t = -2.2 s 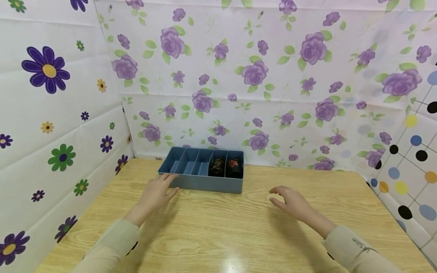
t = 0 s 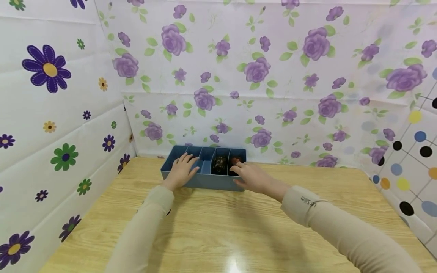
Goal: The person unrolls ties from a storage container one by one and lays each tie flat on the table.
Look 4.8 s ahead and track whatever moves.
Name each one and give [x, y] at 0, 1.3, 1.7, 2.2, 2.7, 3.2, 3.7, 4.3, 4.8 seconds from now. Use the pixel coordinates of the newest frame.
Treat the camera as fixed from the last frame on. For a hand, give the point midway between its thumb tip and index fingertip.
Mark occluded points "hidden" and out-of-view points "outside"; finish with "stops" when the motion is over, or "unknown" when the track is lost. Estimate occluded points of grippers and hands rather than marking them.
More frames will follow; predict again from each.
right hand: [229, 175] [215, 167] stops

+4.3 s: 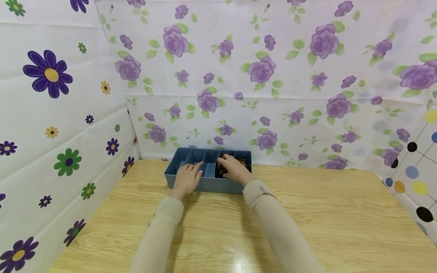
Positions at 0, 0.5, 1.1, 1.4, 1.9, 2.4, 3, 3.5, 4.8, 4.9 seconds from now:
black tie with gold pattern: [221, 170] [221, 169] [222, 168] [222, 166] [224, 165] [230, 167] [236, 178] [238, 189] [247, 214] [248, 214]
left hand: [201, 166] [201, 166] [201, 166] [201, 166] [201, 166] [201, 166] [202, 166] [208, 173] [240, 203] [240, 203]
right hand: [218, 171] [218, 169] [218, 167] [219, 165] [221, 162] [228, 163] [234, 172] [238, 183] [246, 207] [245, 207]

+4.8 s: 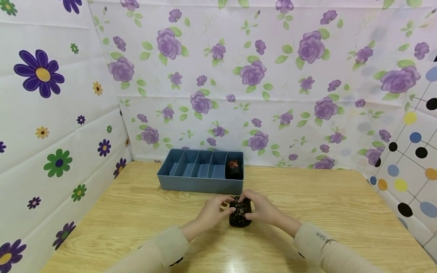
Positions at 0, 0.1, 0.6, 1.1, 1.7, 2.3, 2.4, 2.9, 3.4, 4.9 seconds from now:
left hand: [232, 202] [233, 202] [233, 203] [232, 202] [227, 207] [225, 217] [227, 217] [229, 219] [229, 219] [236, 220]
right hand: [238, 206] [238, 206] [238, 205] [238, 206] [237, 206] [238, 207] [239, 208] [238, 208] [239, 213] [246, 214]

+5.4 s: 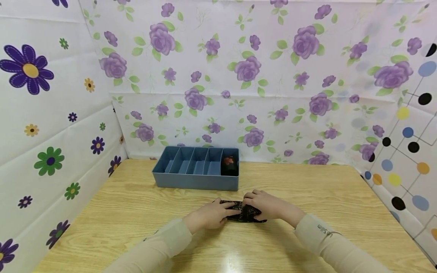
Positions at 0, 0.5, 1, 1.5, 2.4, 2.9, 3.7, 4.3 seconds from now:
black tie with gold pattern: [244, 213] [243, 213] [234, 213] [225, 215] [230, 216] [232, 216] stops
left hand: [232, 213] [230, 216] [220, 217] [211, 219] [226, 221] stops
right hand: [246, 210] [245, 210] [236, 212] [229, 213] [232, 212] [235, 213] [240, 213] [244, 213]

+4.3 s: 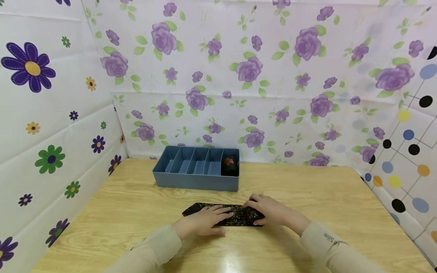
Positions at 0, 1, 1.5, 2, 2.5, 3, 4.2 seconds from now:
black tie with gold pattern: [234, 216] [236, 216] [236, 215] [237, 215] [236, 215] [227, 213] [214, 212]
right hand: [244, 213] [251, 213] [258, 213] [261, 215] [261, 215] [256, 213] [245, 211]

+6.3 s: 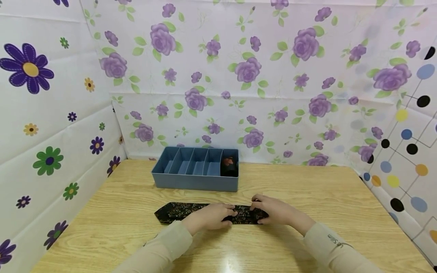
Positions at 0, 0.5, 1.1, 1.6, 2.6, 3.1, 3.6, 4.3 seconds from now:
black tie with gold pattern: [205, 207] [204, 207] [237, 214] stops
right hand: [251, 215] [253, 213] [255, 211] [260, 211] [266, 212] [268, 213] [274, 214] [278, 213]

